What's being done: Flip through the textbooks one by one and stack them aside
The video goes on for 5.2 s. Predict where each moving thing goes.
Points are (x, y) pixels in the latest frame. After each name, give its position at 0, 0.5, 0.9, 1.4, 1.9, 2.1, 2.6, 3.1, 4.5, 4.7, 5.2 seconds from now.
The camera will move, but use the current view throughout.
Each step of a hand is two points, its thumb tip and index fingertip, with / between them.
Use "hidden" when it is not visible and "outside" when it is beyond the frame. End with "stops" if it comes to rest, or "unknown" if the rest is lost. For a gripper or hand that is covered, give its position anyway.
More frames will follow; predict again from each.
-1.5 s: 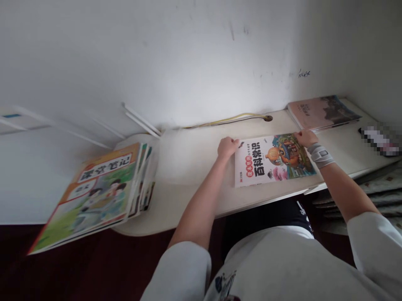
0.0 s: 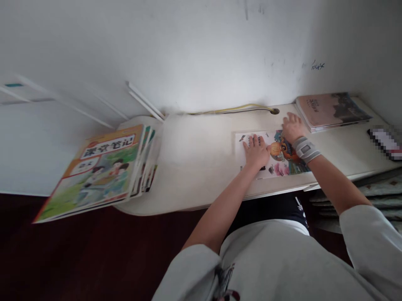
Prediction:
left hand: (268, 144)/(260, 136) (263, 141)/(258, 133) (259, 140)/(253, 132) (239, 137)/(234, 136) (244, 130)/(237, 118) (243, 131)/(242, 125) (241, 130)/(238, 132) (243, 130)/(239, 135) (263, 129)/(260, 134) stops
right hand: (282, 125)/(282, 122) (267, 142)/(267, 132) (284, 136)/(286, 127) (286, 135)/(286, 128) (280, 135)/(280, 128) (280, 131)/(279, 125) (301, 125)/(299, 126) unknown

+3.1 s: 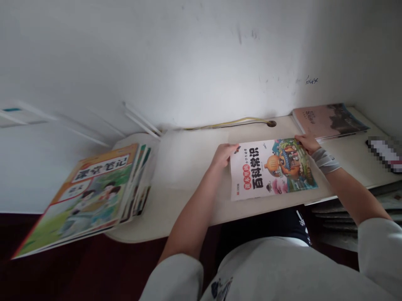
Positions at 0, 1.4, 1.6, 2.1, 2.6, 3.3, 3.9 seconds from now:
left hand: (241, 146)/(237, 150) (260, 144)/(258, 148) (261, 142)/(256, 148) (262, 142)/(259, 146) (241, 142)/(240, 147) (242, 142)/(243, 149) (265, 152)/(262, 144)

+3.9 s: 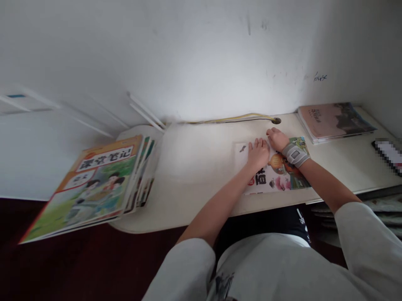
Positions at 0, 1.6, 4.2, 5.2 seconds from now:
white illustrated encyclopedia book in clear jacket: (273, 166) (288, 190) (332, 121) (330, 124)
left hand: (269, 149)/(267, 141) (267, 170)/(260, 160) (256, 187)/(259, 180) (294, 117)/(295, 116)
right hand: (267, 138)/(267, 136) (324, 211)/(315, 209) (319, 114)/(316, 110) (317, 110)/(314, 110)

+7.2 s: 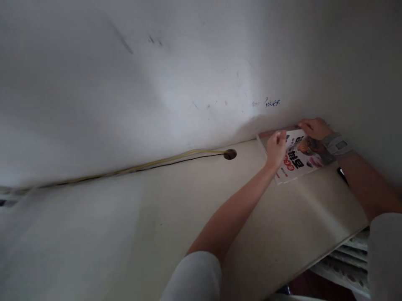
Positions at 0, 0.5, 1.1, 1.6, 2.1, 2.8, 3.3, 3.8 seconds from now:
white illustrated encyclopedia book in clear jacket: (301, 154) (301, 150) (296, 151) (299, 150) (300, 158) (301, 174) stops
clear plastic book cover: hidden hidden hidden hidden hidden (92, 274) (87, 278) outside
left hand: (286, 130)/(286, 138) (275, 131)/(273, 135) (266, 138)/(264, 142) (265, 135)/(263, 138) (227, 180)/(230, 173) (131, 255)/(131, 243) (92, 260)/(97, 267) unknown
right hand: (298, 124)/(301, 130) (293, 127)/(291, 124) (302, 124)/(307, 124) (302, 143)/(307, 137) unknown

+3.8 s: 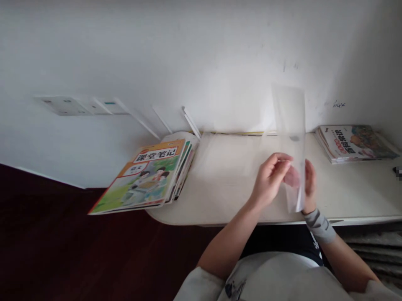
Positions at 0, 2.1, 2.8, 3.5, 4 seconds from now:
orange Chinese class-notes textbook: (143, 176) (202, 133) (256, 176) stops
clear plastic book cover: (289, 149) (304, 175) stops
left hand: (289, 162)/(290, 161) (183, 160)/(173, 147) (243, 176)/(242, 174) (242, 185)/(237, 181) (241, 184)/(239, 179)
right hand: (296, 180)/(310, 163) (276, 218)/(273, 199) (289, 212)/(283, 204) (301, 205)/(300, 194) (301, 205)/(298, 195)

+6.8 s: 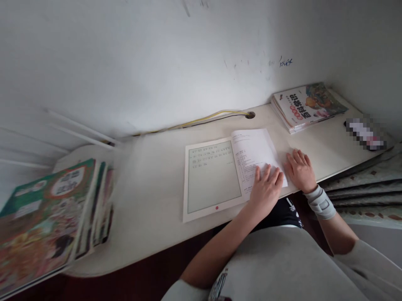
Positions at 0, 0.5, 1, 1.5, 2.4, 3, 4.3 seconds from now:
orange Chinese class-notes textbook: (236, 171) (236, 170) (236, 169) (240, 165) (241, 166) (247, 161) (249, 162)
left hand: (277, 184)/(283, 175) (276, 182)/(280, 175) (270, 182)/(275, 171) (276, 177)/(282, 168) (267, 181)/(275, 170) (281, 181)/(283, 166) (204, 182)/(202, 173)
right hand: (286, 164)/(287, 155) (287, 164)/(287, 155) (287, 164)/(288, 155) (287, 165)/(287, 155) (285, 165)/(287, 155) (285, 166)/(287, 155) (257, 181)/(254, 167)

